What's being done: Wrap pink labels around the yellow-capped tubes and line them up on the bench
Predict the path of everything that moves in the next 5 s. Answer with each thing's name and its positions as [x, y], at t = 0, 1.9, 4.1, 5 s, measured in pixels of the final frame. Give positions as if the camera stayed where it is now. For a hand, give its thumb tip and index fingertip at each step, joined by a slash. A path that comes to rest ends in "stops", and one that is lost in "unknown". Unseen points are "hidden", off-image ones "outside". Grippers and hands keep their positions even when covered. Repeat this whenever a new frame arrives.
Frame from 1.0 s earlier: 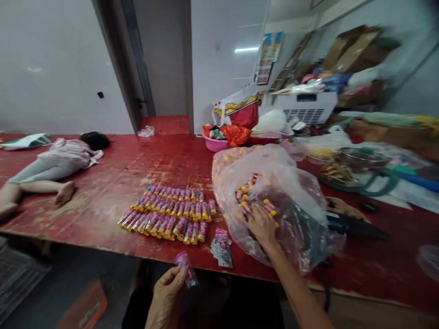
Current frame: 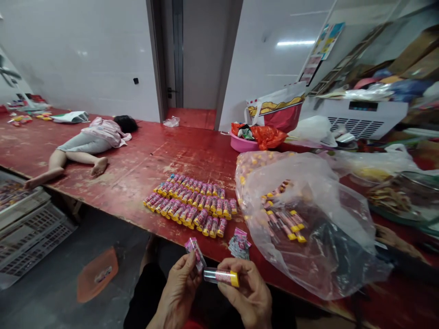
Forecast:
pink label sleeve: [195, 254] [195, 261] [170, 269] [192, 265]
yellow-capped tube: [222, 277] [216, 277] [202, 282] [204, 286]
left hand: [197, 254]/[196, 258] [197, 256]/[201, 270] [172, 261]/[174, 271] [196, 271]/[194, 271]
right hand: [222, 281]/[230, 275] [220, 285]/[223, 283] [207, 281]/[204, 282] [205, 303]/[204, 286]

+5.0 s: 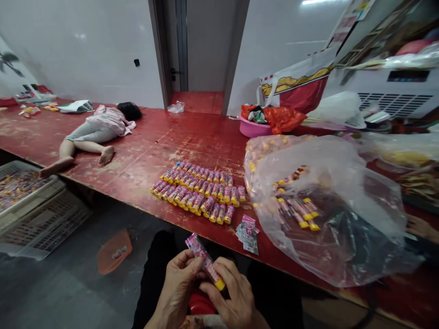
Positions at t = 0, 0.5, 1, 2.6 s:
pink label sleeve: [198, 250] [208, 262] [215, 266] hidden
left hand: [202, 257]/[200, 256] [211, 273]/[212, 271] [220, 279]/[219, 275] unknown
right hand: [212, 286]/[211, 270] [228, 285]/[217, 270] [233, 287]/[222, 275] [246, 269]/[245, 267]

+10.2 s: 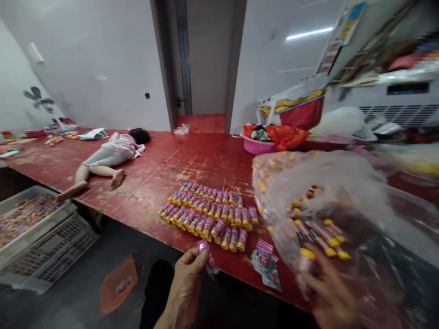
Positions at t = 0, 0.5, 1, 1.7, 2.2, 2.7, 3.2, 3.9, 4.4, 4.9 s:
pink label sleeve: [208, 259] [221, 262] [226, 264] [230, 261] hidden hidden [309, 321] [302, 320] [293, 315] [275, 297]
yellow-capped tube: [305, 271] [248, 280] [261, 295] [257, 286] [284, 311] outside outside [304, 327] [295, 322] [278, 303]
left hand: [208, 249]/[208, 254] [221, 254]/[220, 261] [227, 254]/[230, 257] [234, 255]/[235, 262] outside unknown
right hand: [288, 277]/[290, 254] [247, 286]/[252, 264] [258, 297]/[266, 296] [268, 307]/[263, 296] unknown

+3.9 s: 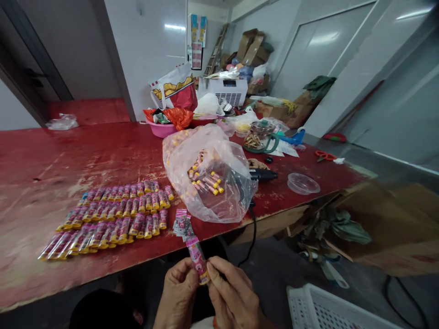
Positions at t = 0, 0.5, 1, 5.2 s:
pink label sleeve: [197, 258] [193, 259] [183, 255] hidden
yellow-capped tube: [198, 261] [195, 262] [185, 258] hidden
left hand: [199, 267]/[203, 268] [195, 269]/[199, 268] [189, 267]/[192, 260] unknown

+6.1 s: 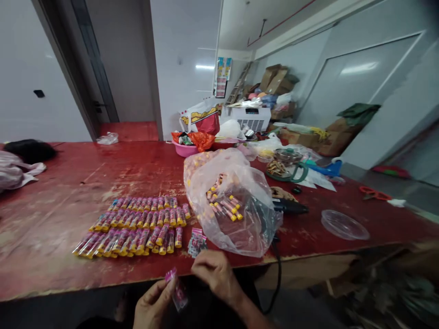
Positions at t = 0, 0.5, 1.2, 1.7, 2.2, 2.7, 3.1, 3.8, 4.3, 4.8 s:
pink label sleeve: [176, 289] [166, 277] [161, 280] [172, 282] [179, 282] [182, 285] [179, 282] [155, 263] [151, 236] [153, 236]
yellow-capped tube: hidden [231, 208] [186, 291] [177, 290] [182, 289] [184, 289] [181, 286] [155, 267] [150, 239] [152, 240]
left hand: [175, 279]/[174, 277] [163, 268]/[164, 272] [158, 269]/[163, 270] [173, 287]/[175, 280] [183, 294]/[185, 280] [186, 302]/[189, 285] [185, 300]/[188, 286] [159, 271]/[159, 262] [149, 236]/[148, 236] [152, 238]/[150, 242]
right hand: [197, 257]/[198, 269] [233, 211]/[231, 207] [200, 302]/[188, 290] [183, 314]/[180, 303] [199, 302]/[184, 294] [201, 308]/[190, 301] [197, 305]/[190, 298] [195, 298]/[187, 297] [200, 288]/[190, 289] [195, 279]/[188, 287]

